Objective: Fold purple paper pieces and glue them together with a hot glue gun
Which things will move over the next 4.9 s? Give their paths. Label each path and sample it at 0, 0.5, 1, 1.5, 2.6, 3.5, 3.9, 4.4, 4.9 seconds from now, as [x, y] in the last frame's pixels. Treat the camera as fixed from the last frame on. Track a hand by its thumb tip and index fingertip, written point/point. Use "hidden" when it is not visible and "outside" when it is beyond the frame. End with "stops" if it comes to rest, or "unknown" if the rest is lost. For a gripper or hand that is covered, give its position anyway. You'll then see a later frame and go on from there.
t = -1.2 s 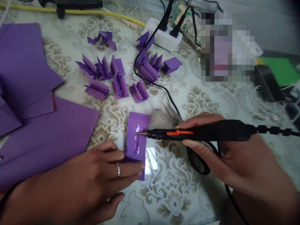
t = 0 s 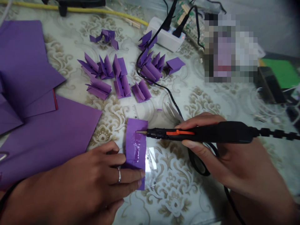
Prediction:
black hot glue gun with orange trigger: [201, 133] [199, 132] [200, 134] [200, 140] [215, 140] [236, 121] [237, 120] [241, 125] [246, 132]
purple paper strip: [136, 153] [136, 154] [137, 157] [134, 157] [134, 155] [146, 158] [144, 165] [140, 149] [140, 135]
left hand: [125, 191]/[141, 194] [129, 195]/[144, 192] [128, 154]/[138, 126] [126, 152]/[138, 125] [126, 149]/[134, 124] [122, 150]/[131, 138] [113, 143]/[138, 131] [114, 133]/[118, 134] [118, 154]/[124, 162]
right hand: [182, 137]/[180, 129] [181, 136]/[179, 128] [183, 138]/[180, 132] [184, 142]/[182, 134] [197, 145]/[190, 134] [207, 125]/[210, 114] [204, 122]/[211, 111] unknown

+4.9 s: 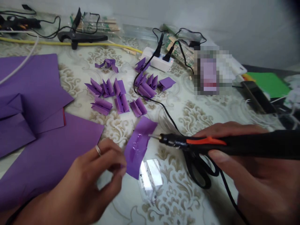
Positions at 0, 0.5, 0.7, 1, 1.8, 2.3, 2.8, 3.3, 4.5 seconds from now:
black hot glue gun with orange trigger: [227, 145] [209, 156] [204, 155] [199, 154] [194, 149] [194, 147] [200, 141] [195, 148] [195, 147]
left hand: [120, 166]/[124, 173] [117, 174]/[137, 168] [117, 174]/[136, 170] [118, 178]/[138, 171] [122, 179]/[138, 171] stops
right hand: [207, 146]/[208, 136] [191, 157]/[189, 152] [187, 156]/[186, 153] [185, 157]/[183, 153] [182, 151]/[179, 148] [182, 148]/[180, 149] [186, 144]/[185, 142] [183, 151]/[180, 147] [183, 149]/[180, 148]

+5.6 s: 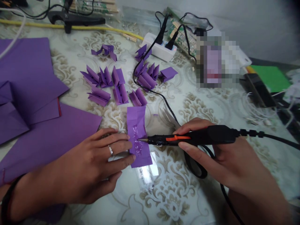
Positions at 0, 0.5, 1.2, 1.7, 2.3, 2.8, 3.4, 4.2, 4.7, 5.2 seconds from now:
black hot glue gun with orange trigger: [194, 137] [193, 141] [194, 138] [195, 138] [194, 144] [193, 139] [200, 142] [177, 129] [174, 132] [174, 132]
purple paper strip: [138, 137] [138, 137] [135, 136] [137, 136] [137, 137] [137, 137] [137, 137] [140, 142] outside outside
left hand: [121, 168]/[136, 162] [120, 169]/[136, 161] [120, 167]/[136, 161] [118, 169]/[136, 162] [118, 168]/[134, 162] [118, 168]/[135, 163] [121, 169]/[134, 162] [121, 160]/[119, 169] outside outside
right hand: [180, 141]/[176, 135] [182, 144]/[177, 141] [178, 141]/[177, 139] [178, 142]/[177, 134] [179, 146]/[177, 144] [178, 143]/[175, 140] [189, 143]/[185, 140] [188, 143]/[171, 135] outside/[131, 170] unknown

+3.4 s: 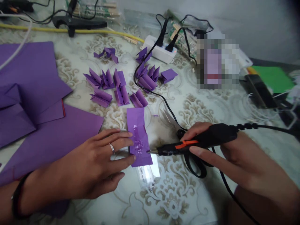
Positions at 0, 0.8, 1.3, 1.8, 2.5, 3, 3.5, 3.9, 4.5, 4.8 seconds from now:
black hot glue gun with orange trigger: [199, 142] [177, 130] [174, 133] stops
purple paper strip: [138, 137] [141, 142] outside outside outside outside outside outside outside outside
left hand: [122, 168]/[135, 161] [123, 159]/[120, 168] outside outside outside/[17, 214] unknown
right hand: [188, 143]/[185, 140] [188, 143]/[171, 136] [143, 224]/[132, 168] unknown

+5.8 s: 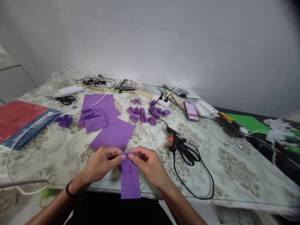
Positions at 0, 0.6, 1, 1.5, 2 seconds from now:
purple paper strip: [130, 176] [130, 171] [131, 167] [127, 164] [126, 161]
left hand: [126, 156]/[125, 164] [123, 154]/[127, 154] [126, 155]/[128, 152] [124, 154]/[127, 155] [125, 155]/[127, 150]
right hand: [127, 155]/[128, 158] [132, 154]/[129, 155] [128, 154]/[128, 150] [130, 154]/[128, 154] [128, 155]/[126, 152]

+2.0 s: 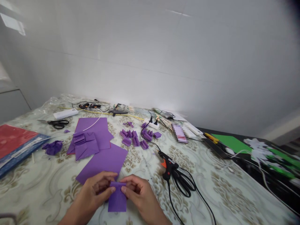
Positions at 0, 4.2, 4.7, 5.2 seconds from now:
left hand: [117, 187]/[119, 180] [130, 158]/[137, 138] [135, 113]/[136, 94] [110, 115]/[106, 101]

